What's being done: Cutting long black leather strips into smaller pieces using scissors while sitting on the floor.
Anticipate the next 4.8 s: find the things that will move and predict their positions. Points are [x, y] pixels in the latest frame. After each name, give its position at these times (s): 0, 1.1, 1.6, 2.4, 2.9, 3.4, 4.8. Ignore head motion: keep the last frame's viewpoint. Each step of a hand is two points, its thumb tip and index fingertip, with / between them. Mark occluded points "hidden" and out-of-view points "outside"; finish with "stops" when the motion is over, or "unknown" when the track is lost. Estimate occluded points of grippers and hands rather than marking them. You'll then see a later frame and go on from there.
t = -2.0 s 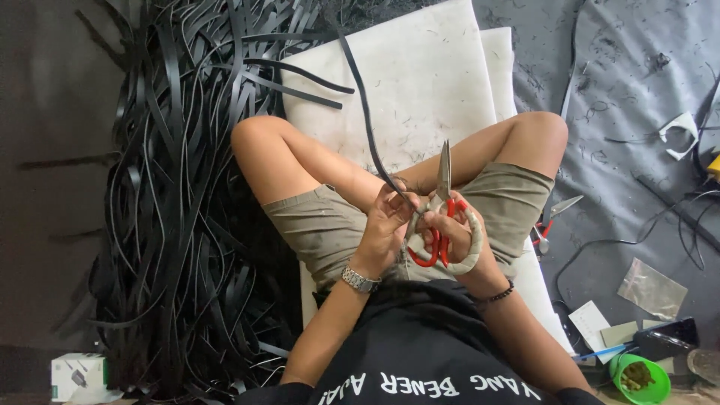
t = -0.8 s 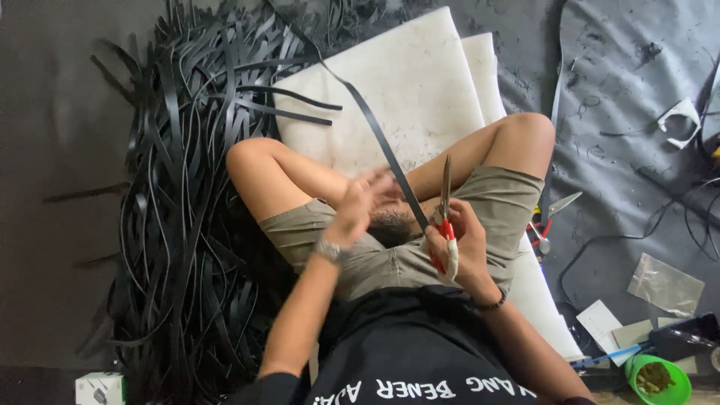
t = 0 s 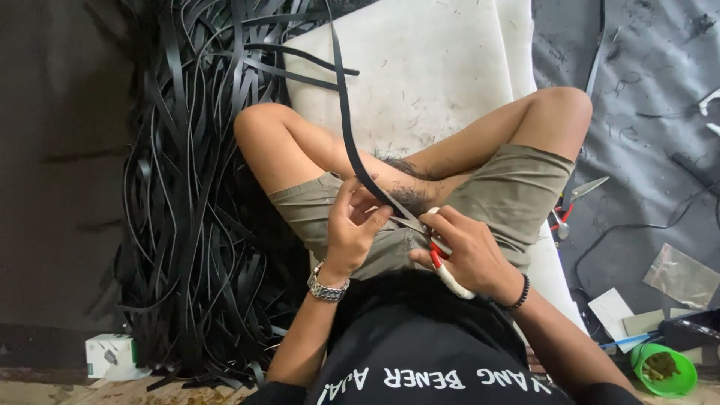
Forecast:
scissors with red and white handles: [432, 244] [435, 245] [437, 249] [451, 245] [436, 250] [438, 255] [433, 252]
long black leather strip: [345, 118] [347, 128] [349, 125] [352, 119] [356, 138] [349, 143] [362, 151]
left hand: [389, 211]/[371, 173] [392, 213]/[371, 179] [394, 220]/[374, 184] [399, 225]/[383, 189] [382, 208]/[370, 175] [390, 216]/[370, 180] [404, 233]/[384, 198]
right hand: [409, 255]/[419, 223] [417, 252]/[425, 230] [422, 251]/[430, 237] [430, 246]/[430, 241] [420, 252]/[420, 244] [430, 262]/[427, 242] [432, 255]/[431, 246]

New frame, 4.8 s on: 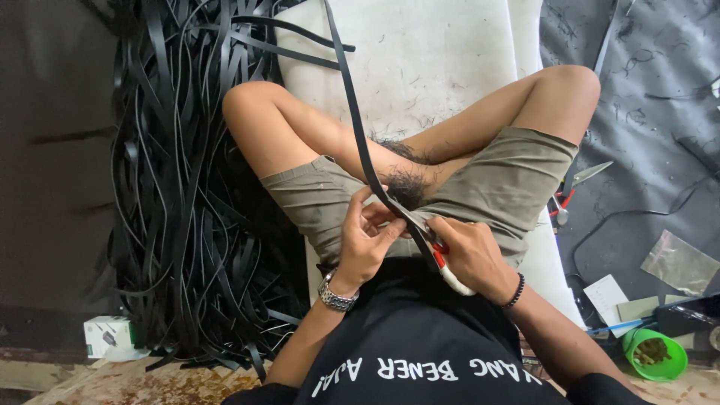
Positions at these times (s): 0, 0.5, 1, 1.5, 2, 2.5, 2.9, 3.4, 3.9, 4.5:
scissors with red and white handles: [433, 242] [441, 240] [438, 250] [436, 243] [436, 242] [454, 250] [448, 251] [435, 238] [433, 235] [445, 224]
long black leather strip: [360, 137] [368, 139] [346, 146] [361, 152] [367, 159] [367, 164] [361, 170] [362, 174] [362, 176] [367, 177]
left hand: [404, 223]/[383, 187] [397, 216]/[381, 181] [385, 202]/[358, 164] [400, 215]/[377, 177] [406, 224]/[384, 183] [388, 199]/[376, 165] [391, 200]/[371, 171] [398, 207]/[378, 176] [397, 209]/[374, 175] [393, 200]/[368, 167]
right hand: [431, 245]/[431, 236] [420, 242]/[434, 251] [433, 254]/[429, 236] [440, 245]/[437, 239] [434, 244]/[438, 242] [434, 252]/[443, 254] [443, 254]/[448, 241] [428, 239]/[431, 228] [424, 236]/[430, 227] [420, 223]/[438, 232]

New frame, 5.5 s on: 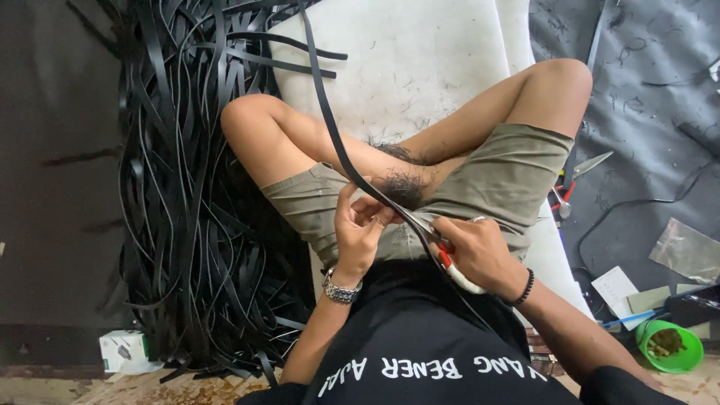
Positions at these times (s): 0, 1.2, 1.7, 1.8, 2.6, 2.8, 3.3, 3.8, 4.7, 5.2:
scissors with red and white handles: [438, 242] [442, 234] [466, 238] [460, 248] [434, 238] [430, 235] [446, 231] [455, 248] [476, 281] [504, 250]
long black leather strip: [369, 189] [372, 186] [371, 197] [374, 197] [383, 201] [383, 199] [395, 203] [400, 208] stops
left hand: [391, 210]/[365, 178] [397, 214]/[374, 177] [361, 190]/[344, 163] [363, 192]/[342, 166] [398, 216]/[376, 185] [401, 219]/[383, 189] [410, 223]/[393, 188] [379, 195]/[367, 167] [383, 184]/[384, 177] [378, 188]/[366, 160]
right hand: [432, 242]/[443, 240] [418, 238]/[430, 244] [439, 246]/[445, 258] [442, 250]/[445, 234] [426, 240]/[438, 235] [420, 241]/[434, 232] [423, 233]/[440, 249] [435, 253]/[441, 258] [451, 285]/[448, 280] [470, 262]/[476, 262]

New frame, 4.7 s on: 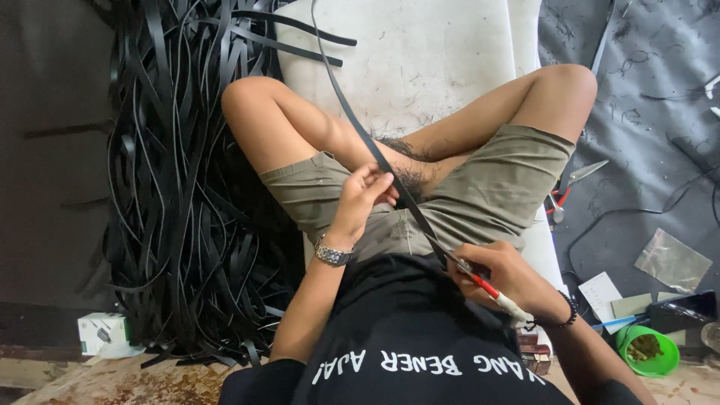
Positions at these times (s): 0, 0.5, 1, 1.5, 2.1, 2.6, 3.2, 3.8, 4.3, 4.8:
scissors with red and white handles: [479, 280] [508, 251] [445, 238] [443, 234] [438, 229] [473, 263] [449, 234] [441, 237] [437, 232] [436, 229]
left hand: [389, 176]/[390, 170] [385, 180]/[374, 151] [403, 200]/[390, 175] [410, 206]/[394, 176] [412, 210]/[397, 179] [356, 161]/[337, 129] [386, 188]/[384, 159] [383, 179]/[362, 152] [392, 194]/[368, 162] [405, 205]/[385, 168]
right hand: [454, 283]/[451, 277] [473, 261]/[479, 261] [436, 243]/[450, 237] [441, 234]/[446, 229] [437, 231]/[445, 227] [462, 268]/[466, 244] [432, 241]/[431, 231] [432, 242]/[436, 223] [430, 235]/[438, 222] [428, 229]/[440, 222]

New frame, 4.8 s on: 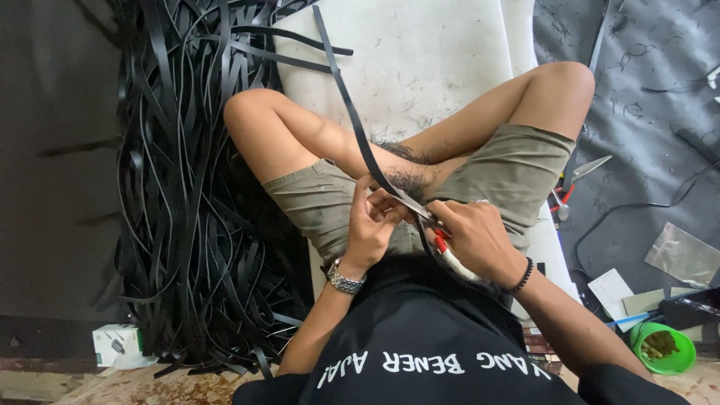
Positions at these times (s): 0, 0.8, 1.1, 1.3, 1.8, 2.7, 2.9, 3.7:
scissors with red and white handles: [435, 228] [435, 231] [437, 231] [435, 229] [436, 228] [452, 232] [461, 235] [435, 224]
long black leather strip: [411, 209] [412, 216] [413, 220] [415, 222] [422, 228] [421, 229] [433, 233] [426, 239]
left hand: [403, 206]/[383, 171] [389, 190]/[365, 157] [388, 191]/[363, 160] [393, 195]/[369, 163] [408, 206]/[388, 179] [370, 172]/[361, 143] [371, 172]/[354, 139] [401, 201]/[385, 171]
right hand: [427, 229]/[439, 222] [428, 233]/[436, 226] [431, 234]/[438, 228] [428, 230]/[437, 221] [430, 228]/[436, 218] [431, 237]/[441, 248] [445, 237]/[448, 229] [433, 233]/[437, 222]

